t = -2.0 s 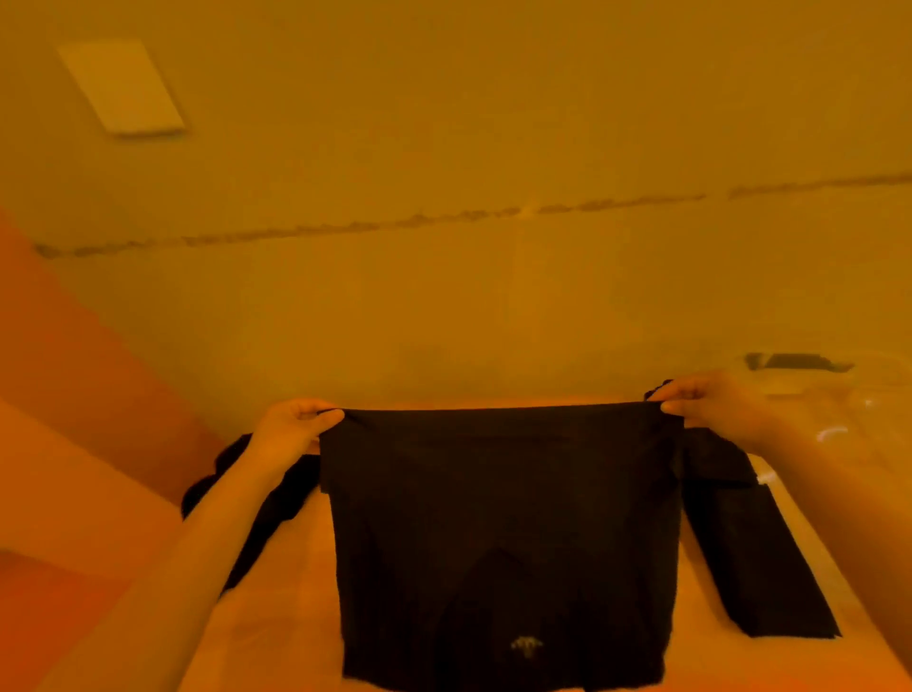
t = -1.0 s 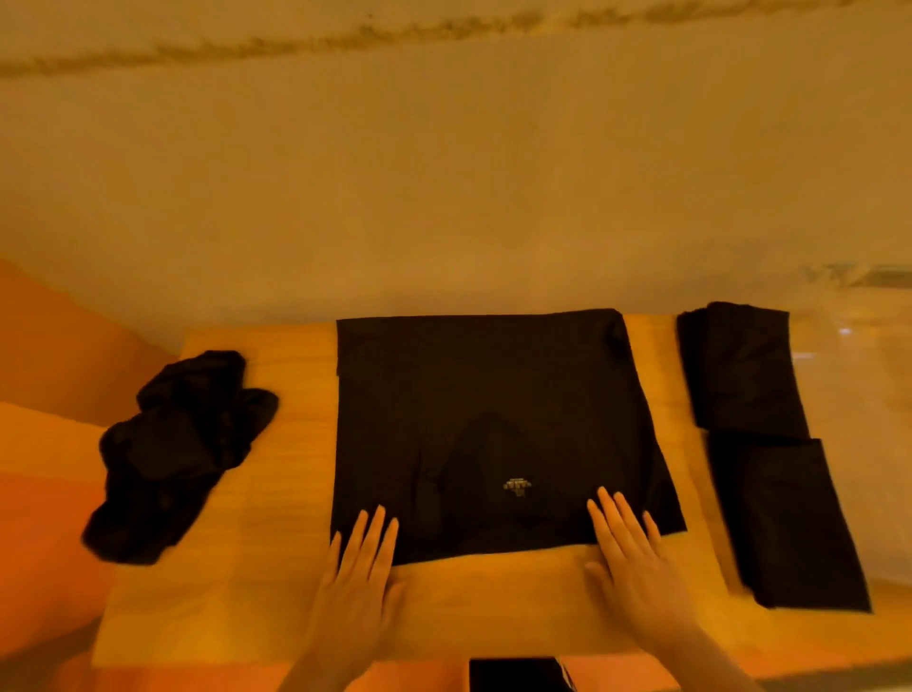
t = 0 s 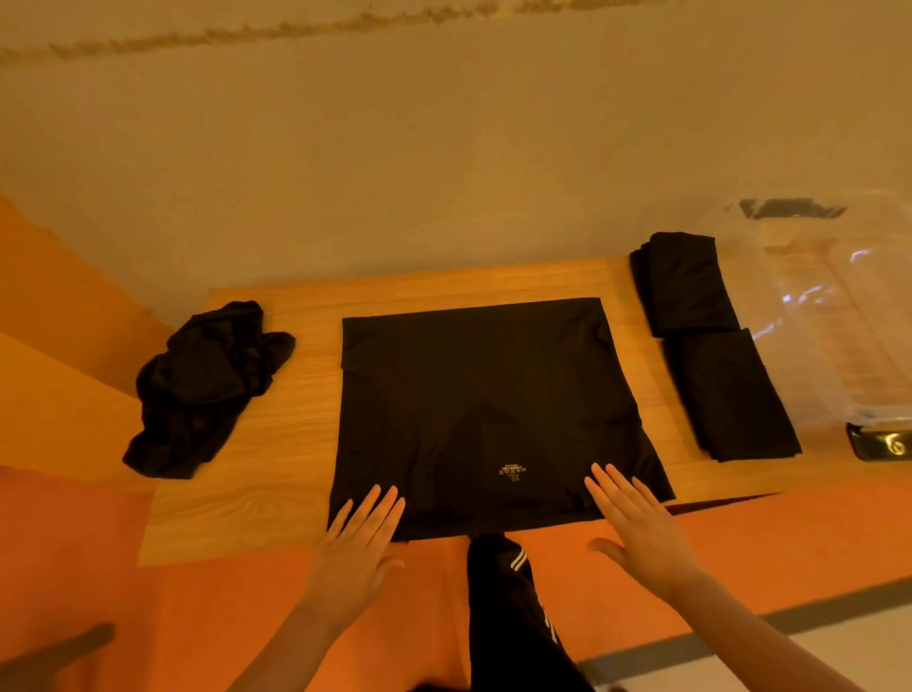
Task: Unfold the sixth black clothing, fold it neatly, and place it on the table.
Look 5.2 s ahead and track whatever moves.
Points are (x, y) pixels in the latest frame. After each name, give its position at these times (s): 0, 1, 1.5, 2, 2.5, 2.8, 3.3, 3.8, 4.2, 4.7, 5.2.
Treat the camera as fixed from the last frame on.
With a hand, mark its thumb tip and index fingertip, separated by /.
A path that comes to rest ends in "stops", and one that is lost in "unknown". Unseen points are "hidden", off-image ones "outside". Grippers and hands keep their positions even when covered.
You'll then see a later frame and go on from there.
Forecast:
black garment with small logo: (492, 417) (490, 386) (484, 377) (483, 372) (480, 371) (480, 357) (495, 377) (494, 389) (482, 391) (481, 399) (486, 415)
left hand: (404, 566)/(403, 498) (358, 362)/(367, 362) (356, 336)/(361, 332) (353, 325)/(348, 329) (416, 359)/(391, 333) (418, 334)/(396, 302) (454, 333)/(445, 297) (496, 404)/(474, 359) (490, 510)/(487, 458) (457, 542)/(495, 505) (462, 455)/(470, 461)
right hand: (590, 520)/(593, 467) (621, 358)/(605, 352) (604, 324)/(598, 322) (603, 312)/(605, 310) (539, 343)/(544, 337) (562, 339)/(573, 322) (572, 404)/(589, 392) (583, 448)/(583, 408) (543, 543)/(535, 479) (568, 530)/(541, 506) (566, 455)/(550, 466)

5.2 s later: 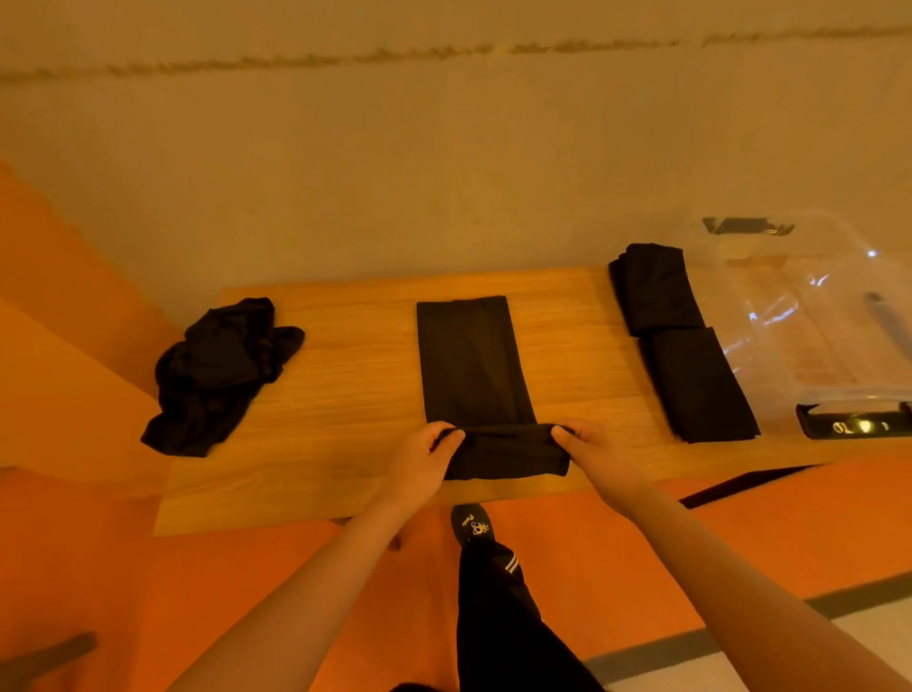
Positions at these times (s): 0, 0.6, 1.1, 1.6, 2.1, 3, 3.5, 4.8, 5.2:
black garment with small logo: (482, 392) (473, 358) (474, 351) (473, 346) (470, 345) (467, 339) (465, 340) (462, 331) (463, 328)
left hand: (461, 427)/(467, 433) (432, 341)/(443, 342) (423, 310)/(423, 311) (419, 296)/(420, 297) (415, 292)/(412, 296) (450, 318)/(422, 293) (443, 382)/(446, 378) (422, 313)/(422, 323) (419, 310)/(408, 317)
right hand: (552, 428)/(538, 437) (498, 368)/(493, 342) (493, 301)/(488, 286) (490, 287)/(483, 285) (486, 284)/(485, 282) (480, 303)/(495, 276) (520, 394)/(510, 375) (493, 314)/(498, 314) (501, 324)/(510, 299)

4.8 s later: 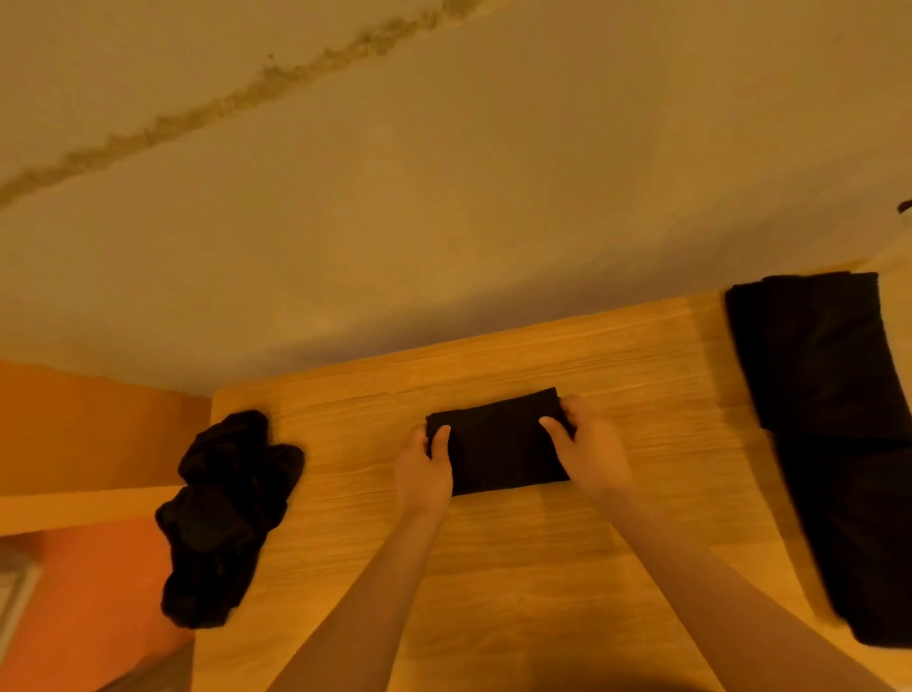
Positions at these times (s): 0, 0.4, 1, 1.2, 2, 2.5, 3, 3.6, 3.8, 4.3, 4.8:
black garment with small logo: (499, 442) (500, 442) (501, 473) (501, 491) (605, 499) (844, 559) (798, 524) (885, 539) (897, 549) outside (911, 531)
left hand: (441, 424)/(444, 431) (437, 420)/(424, 428) (465, 446)/(443, 398) (442, 468)/(416, 454) (598, 499)/(601, 477) (813, 519)/(823, 508) (783, 465)/(776, 460) (898, 470)/(874, 442) (883, 489)/(859, 455) (896, 528)/(906, 479) (891, 546)/(902, 465)
right hand: (542, 415)/(550, 398) (554, 426)/(566, 387) (499, 508)/(546, 464) (510, 517)/(548, 467) (681, 576)/(639, 533) outside (892, 603)/(881, 573) outside outside outside outside

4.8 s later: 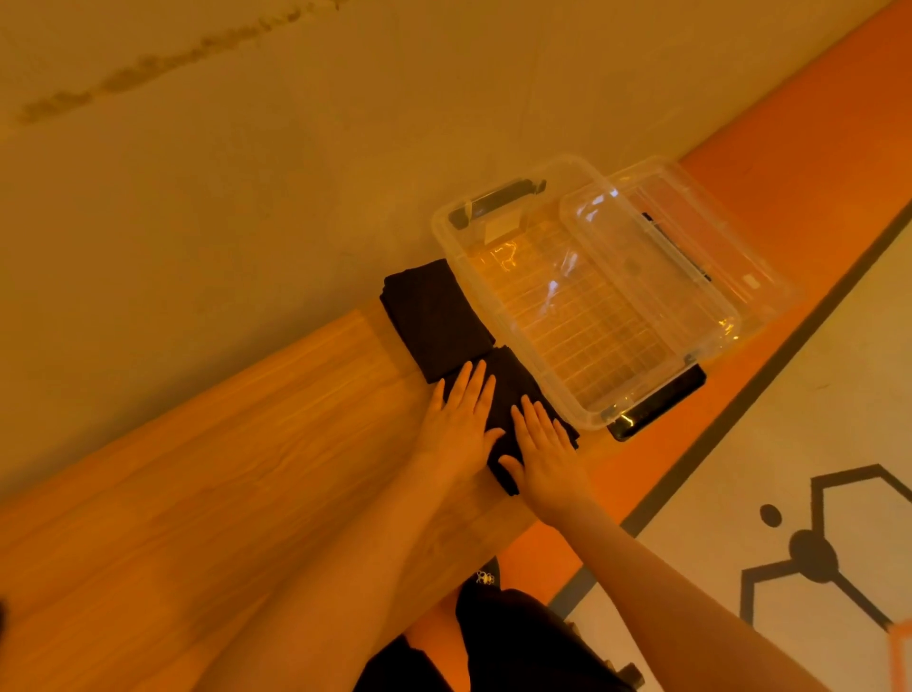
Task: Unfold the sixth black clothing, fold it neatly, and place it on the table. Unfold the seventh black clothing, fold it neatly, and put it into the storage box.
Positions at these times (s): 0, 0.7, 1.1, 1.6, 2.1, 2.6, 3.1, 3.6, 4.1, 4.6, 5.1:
left hand: (499, 421)/(487, 368) (301, 524)/(265, 474) (307, 556)/(272, 511) (316, 547)/(291, 505) (314, 549)/(284, 503) outside/(2, 672) outside outside unknown
right hand: (506, 457)/(517, 400) (463, 449)/(489, 399) (483, 442)/(502, 398) (482, 423)/(493, 380) (445, 433)/(467, 385) (42, 613)/(72, 537) outside outside unknown

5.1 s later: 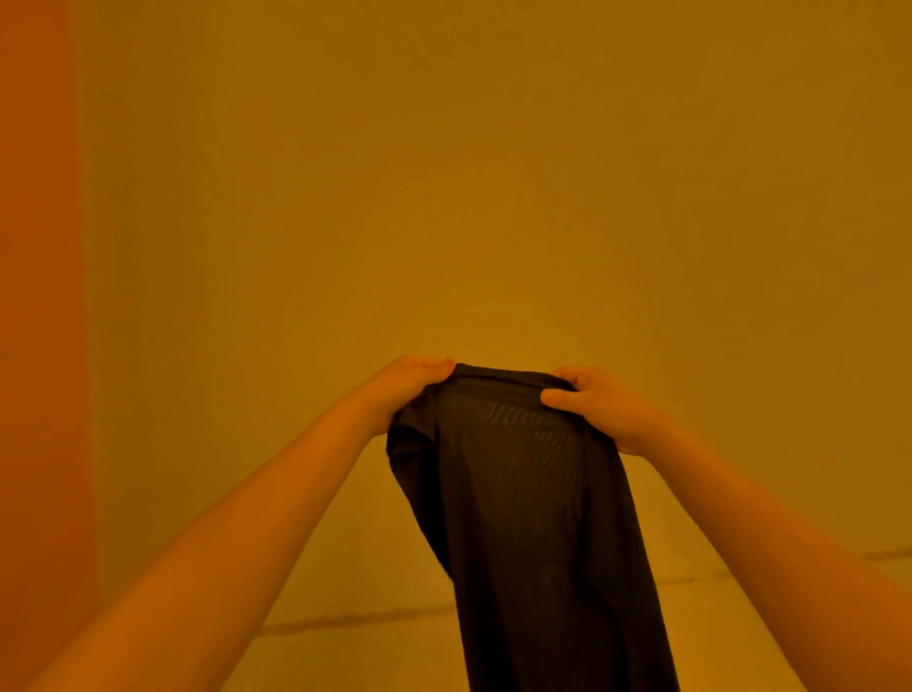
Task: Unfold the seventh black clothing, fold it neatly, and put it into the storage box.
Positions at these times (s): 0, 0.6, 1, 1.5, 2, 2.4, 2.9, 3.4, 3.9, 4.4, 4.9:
thin black T-shirt: (534, 535) (464, 548) (456, 534) (471, 559) (450, 564) (476, 579) (478, 590) (447, 608) (458, 601) (442, 611) (498, 616)
left hand: (458, 361)/(468, 378) (465, 428)/(470, 426) (475, 377)/(477, 406) (426, 407)/(428, 402) (429, 403)/(433, 405) (382, 500)/(371, 495) (317, 434)/(313, 460) (275, 433)/(253, 443) (275, 402)/(291, 415) (281, 431)/(278, 450) (290, 450)/(300, 463)
right hand: (535, 394)/(535, 403) (486, 412)/(496, 421) (452, 399)/(445, 390) (535, 379)/(511, 362) (537, 395)/(535, 398) (549, 384)/(566, 392) (600, 408)/(604, 422) (604, 447)/(624, 465) (642, 391)/(608, 402) (634, 436)/(628, 441) (617, 403)/(628, 411)

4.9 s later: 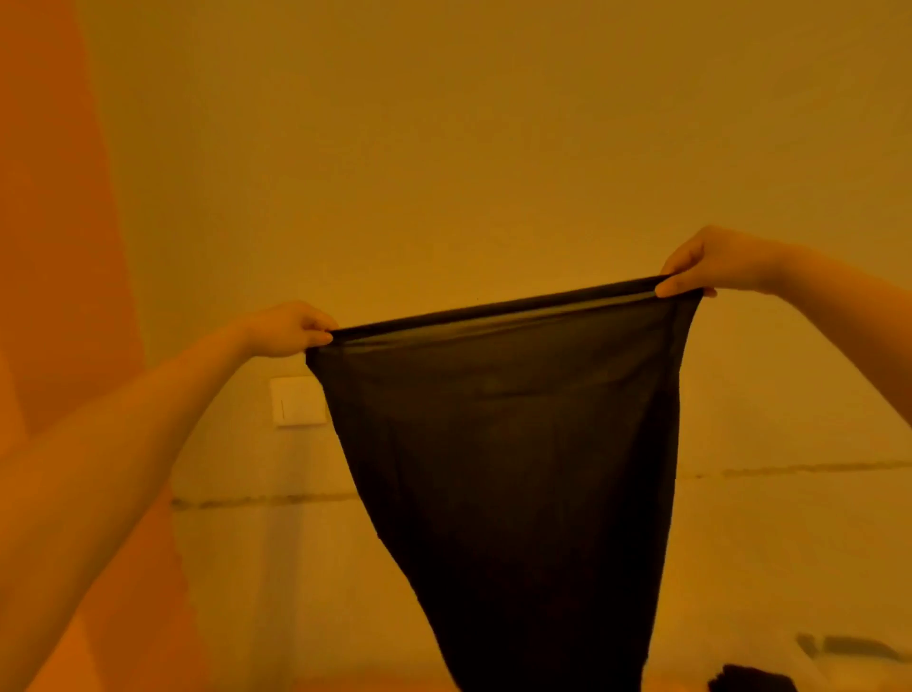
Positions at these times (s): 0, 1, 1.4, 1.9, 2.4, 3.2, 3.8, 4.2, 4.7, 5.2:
thin black T-shirt: (520, 492) (500, 513) (530, 546) (504, 517) (512, 523) (524, 541) (526, 503) (522, 513) (531, 522) (553, 556)
left hand: (327, 337)/(338, 350) (348, 315)/(361, 324) (342, 375)/(314, 386) (354, 341)/(366, 339) (363, 400)/(358, 402) (367, 430)/(336, 428) (372, 369)/(368, 377) (371, 371)/(360, 372) (367, 407)/(368, 408) (370, 423)/(368, 422)
right hand: (658, 295)/(669, 303) (661, 341)/(682, 348) (683, 346)/(682, 350) (680, 354)/(670, 355) (681, 367)/(670, 369) (663, 357)/(657, 358) (660, 353)/(650, 347) (665, 354)/(670, 348) (681, 391)/(680, 385) (745, 416)/(736, 407)

